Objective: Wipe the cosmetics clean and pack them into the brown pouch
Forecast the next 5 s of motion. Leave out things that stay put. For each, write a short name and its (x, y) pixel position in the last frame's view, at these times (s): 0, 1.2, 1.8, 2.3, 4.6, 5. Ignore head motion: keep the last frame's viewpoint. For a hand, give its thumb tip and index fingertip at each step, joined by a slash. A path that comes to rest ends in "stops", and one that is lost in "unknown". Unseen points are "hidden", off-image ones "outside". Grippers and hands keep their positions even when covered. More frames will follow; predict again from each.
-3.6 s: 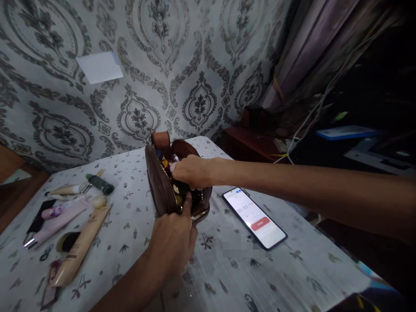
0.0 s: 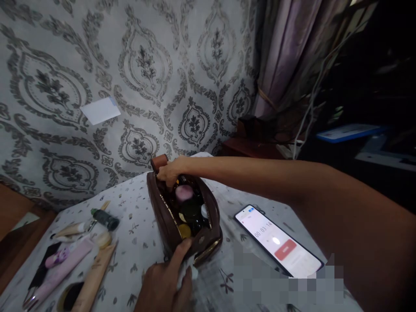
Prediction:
white wipe: (191, 273) (192, 278) (192, 273) (191, 275) (70, 230) hidden
left hand: (183, 268)/(187, 240) (185, 275)/(191, 241) (185, 271)/(190, 240) (184, 271)/(191, 240) (77, 228)/(83, 223) (108, 213)/(99, 208)
right hand: (172, 188)/(167, 186) (167, 190)/(162, 186) (181, 225)/(178, 219) (186, 220)/(188, 221) unknown

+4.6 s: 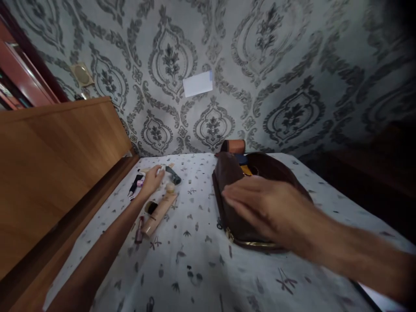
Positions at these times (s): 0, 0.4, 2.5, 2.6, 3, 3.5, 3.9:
dark green bottle: (173, 175) (174, 179) (195, 250) (194, 252) (188, 232) (183, 234) (185, 220)
white wipe: (159, 171) hidden (184, 249) (185, 246) (185, 232) (174, 240) (183, 257)
left hand: (164, 172)/(165, 170) (177, 172)/(170, 166) (185, 211)/(186, 199) unknown

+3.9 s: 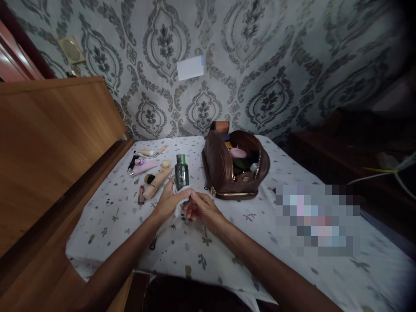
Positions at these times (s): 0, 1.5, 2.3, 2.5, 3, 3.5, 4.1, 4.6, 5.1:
dark green bottle: (182, 175) (179, 199) (166, 201) (180, 200) (158, 204) (171, 204) (179, 208) (169, 208) (175, 209)
white wipe: (181, 198) (161, 206) (197, 198) (173, 204) (189, 202) (158, 209) (177, 208) (156, 214) (169, 209)
left hand: (193, 190)/(188, 183) (167, 186)/(167, 189) (194, 194)/(194, 197) (172, 192)/(171, 199) (189, 196)/(186, 199) (156, 195)/(155, 203) (178, 203)/(173, 205) (156, 201)/(153, 207) (179, 214)/(169, 209)
right hand: (191, 190)/(187, 203) (190, 199)/(193, 195) (192, 204)/(194, 200) (187, 202)/(190, 198) (185, 203)/(190, 199) (185, 203)/(187, 199) (183, 212)/(184, 205) (181, 210)/(182, 204) (181, 216)/(180, 206)

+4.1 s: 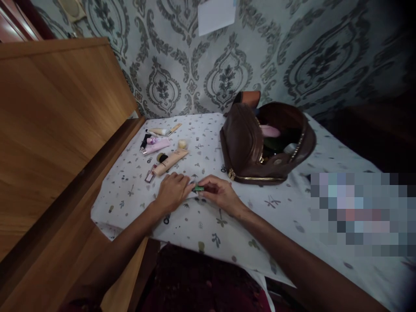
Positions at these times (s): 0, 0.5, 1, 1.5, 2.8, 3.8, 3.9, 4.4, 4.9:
dark green bottle: (194, 188) (184, 188) (190, 189) (182, 193) (331, 151) (272, 117) (270, 119) (263, 129) (270, 117)
white wipe: (192, 188) (170, 193) (184, 189) (165, 199) (212, 190) (220, 193) (220, 193) (219, 194) (212, 185)
left hand: (193, 183)/(187, 185) (170, 180)/(167, 186) (194, 195)/(183, 189) (170, 196)/(163, 195) (215, 171)/(215, 174) (222, 180)/(215, 184) (222, 181)/(215, 184) (222, 183)/(217, 186) (212, 170)/(213, 178)
right hand: (199, 193)/(200, 186) (197, 191)/(198, 185) (197, 197)/(196, 186) (196, 193)/(196, 186) (390, 154)/(379, 141) (268, 106)/(264, 100) (268, 106)/(264, 100) (263, 124)/(256, 121) (273, 114)/(269, 123)

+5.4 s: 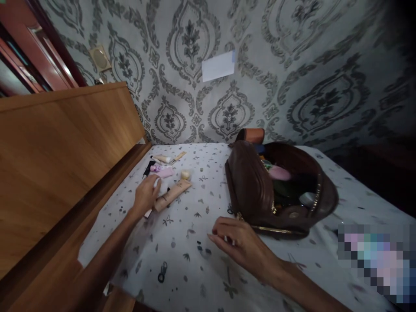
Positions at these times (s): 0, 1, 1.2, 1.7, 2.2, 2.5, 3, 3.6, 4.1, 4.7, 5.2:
large pink tube with silver cap: (162, 174) (196, 227) (197, 226) (194, 226) (172, 225) (186, 227) (186, 229) (190, 236) (177, 240) (177, 253) (179, 236)
white wipe: (158, 185) (174, 227) (188, 214) (175, 234) (173, 239) (171, 242) (165, 241) (189, 241) (158, 243) (157, 249) (162, 241)
left hand: (161, 181)/(162, 180) (179, 223)/(180, 214) (192, 219)/(192, 206) (180, 219)/(175, 221) (213, 238)/(204, 230) (178, 236)/(171, 226) (148, 240)/(161, 224) (180, 245)/(187, 229) (140, 247)/(156, 231) (152, 257)/(157, 241) (159, 248)/(159, 242)
right hand: (209, 232)/(219, 248) (207, 226)/(205, 229) (207, 232)/(204, 233) (207, 236)/(202, 233) (206, 242)/(203, 240) (206, 241)/(203, 233) (204, 244)/(204, 229) (203, 251)/(199, 228) (195, 255)/(191, 255) (196, 267)/(191, 272) (191, 246)/(189, 246)

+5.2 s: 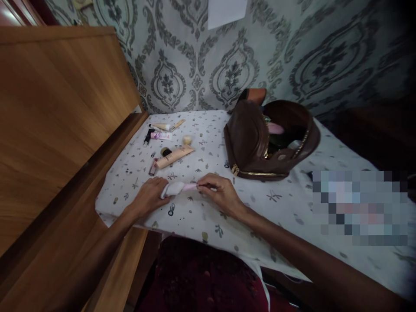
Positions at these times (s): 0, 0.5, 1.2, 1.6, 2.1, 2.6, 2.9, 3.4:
large pink tube with silver cap: (184, 187) (179, 158) (193, 158) (201, 160) (252, 170) outside (386, 66) (321, 77)
white wipe: (171, 189) (182, 185) (196, 177) (190, 156) (221, 173) (275, 121) (282, 134) (290, 135)
left hand: (169, 194)/(168, 190) (185, 168)/(186, 175) (196, 159)/(198, 160) (206, 155)/(205, 158) (234, 178)/(222, 166) (285, 119)/(276, 122) (276, 128)/(280, 126) (272, 132)/(304, 112)
right hand: (198, 185)/(197, 186) (189, 184)/(183, 189) (202, 186)/(209, 184) (202, 188)/(209, 183) (282, 161)/(275, 150) outside outside/(415, 42) (352, 49)/(339, 43)

